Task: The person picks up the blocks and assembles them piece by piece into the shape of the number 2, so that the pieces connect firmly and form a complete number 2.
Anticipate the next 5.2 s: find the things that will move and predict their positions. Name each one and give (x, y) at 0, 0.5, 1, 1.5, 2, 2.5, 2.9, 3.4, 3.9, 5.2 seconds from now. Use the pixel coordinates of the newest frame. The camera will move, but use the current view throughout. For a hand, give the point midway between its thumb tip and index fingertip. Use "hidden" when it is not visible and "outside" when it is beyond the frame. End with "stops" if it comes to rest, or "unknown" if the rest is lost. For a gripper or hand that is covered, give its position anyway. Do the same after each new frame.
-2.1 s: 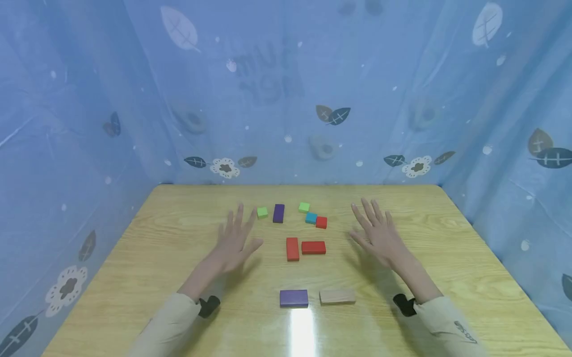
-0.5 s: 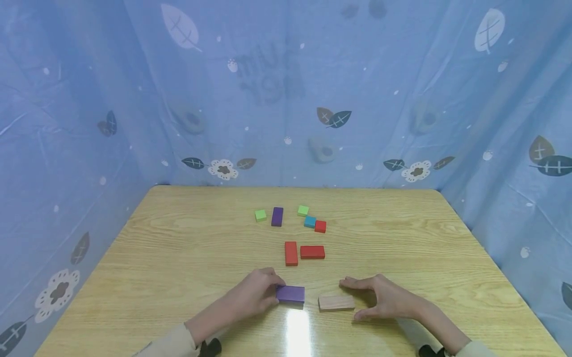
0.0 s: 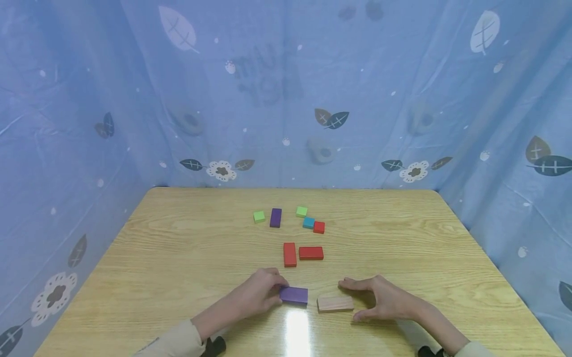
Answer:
plain wooden block: (335, 303) (335, 303) (335, 303) (337, 295) (337, 284) (323, 291) (321, 290) (313, 293) hidden (314, 296)
left hand: (286, 297) (284, 299) (293, 299) (293, 300) (293, 299) (293, 299) (294, 300) (293, 301) (293, 300) (289, 258)
right hand: (347, 303) (348, 304) (338, 309) (338, 301) (339, 287) (325, 292) (319, 294) (304, 299) stops

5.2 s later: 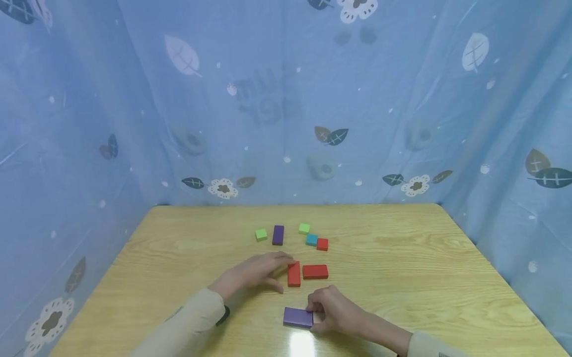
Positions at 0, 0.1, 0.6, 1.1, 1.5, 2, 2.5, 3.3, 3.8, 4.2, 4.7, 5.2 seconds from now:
red rectangular block: (294, 274) (294, 274) (295, 282) (299, 285) (300, 286) (295, 282) (295, 281) (300, 295) stops
left hand: (292, 278) (293, 275) (300, 280) (307, 276) (307, 280) (300, 283) (303, 288) (307, 307) (309, 302) (309, 300) (300, 303) (298, 312)

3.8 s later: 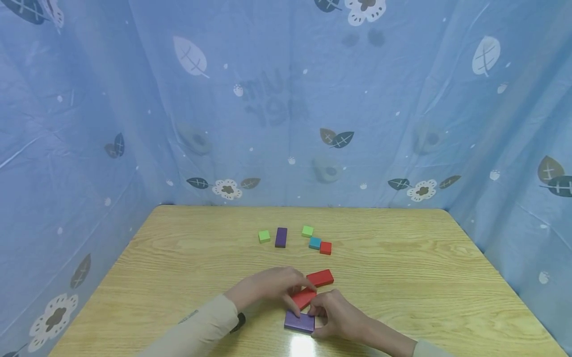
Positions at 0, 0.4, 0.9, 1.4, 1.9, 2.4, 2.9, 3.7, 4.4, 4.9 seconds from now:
red rectangular block: (320, 279) (320, 279) (320, 279) (320, 279) (320, 279) (320, 278) (332, 271) (323, 282) (320, 279) (317, 278)
left hand: (311, 307) (311, 304) (302, 307) (299, 316) stops
right hand: (311, 330) (311, 330) (311, 330) (310, 329) (309, 321) (322, 281) (333, 272) (321, 282) (319, 279) (315, 279)

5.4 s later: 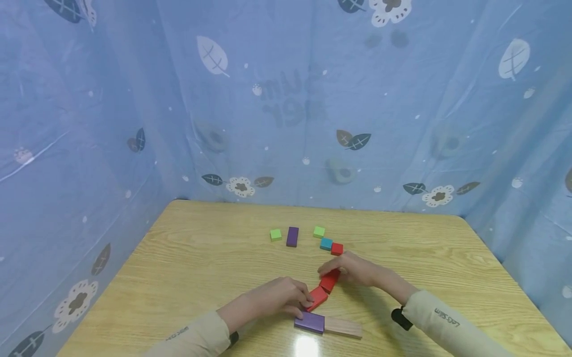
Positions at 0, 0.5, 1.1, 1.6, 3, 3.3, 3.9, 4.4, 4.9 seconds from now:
small red square block: (337, 249) (337, 249) (337, 249) (339, 246) (333, 254) (336, 256) (337, 262) stops
right hand: (329, 279) (352, 224) (343, 241) (342, 248) (335, 257) (339, 259) (340, 265) (343, 255) (331, 232)

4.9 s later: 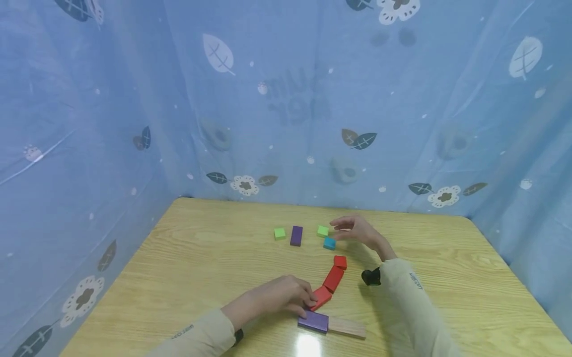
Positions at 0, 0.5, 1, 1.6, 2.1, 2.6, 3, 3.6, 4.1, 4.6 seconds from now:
small blue square block: (330, 243) (329, 241) (340, 225) (340, 228) (332, 259) (335, 248) (339, 248) (337, 251) stops
right hand: (335, 232) (330, 241) (343, 227) (343, 231) (334, 262) (337, 250) (341, 249) (340, 252) (340, 248) (338, 215)

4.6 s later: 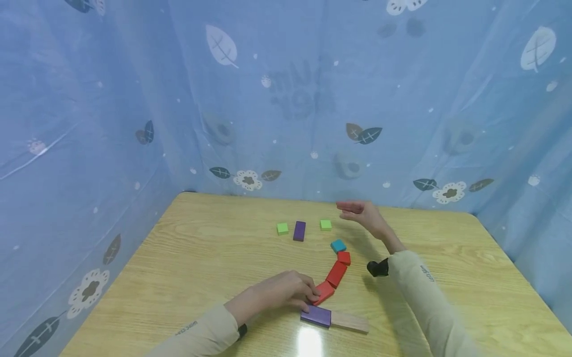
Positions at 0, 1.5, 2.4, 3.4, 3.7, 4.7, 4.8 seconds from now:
small green square block: (325, 225) (331, 211) (323, 232) (324, 240) stops
right hand: (342, 211) (332, 213) (324, 235) (325, 242) (326, 241) (302, 227) (303, 230)

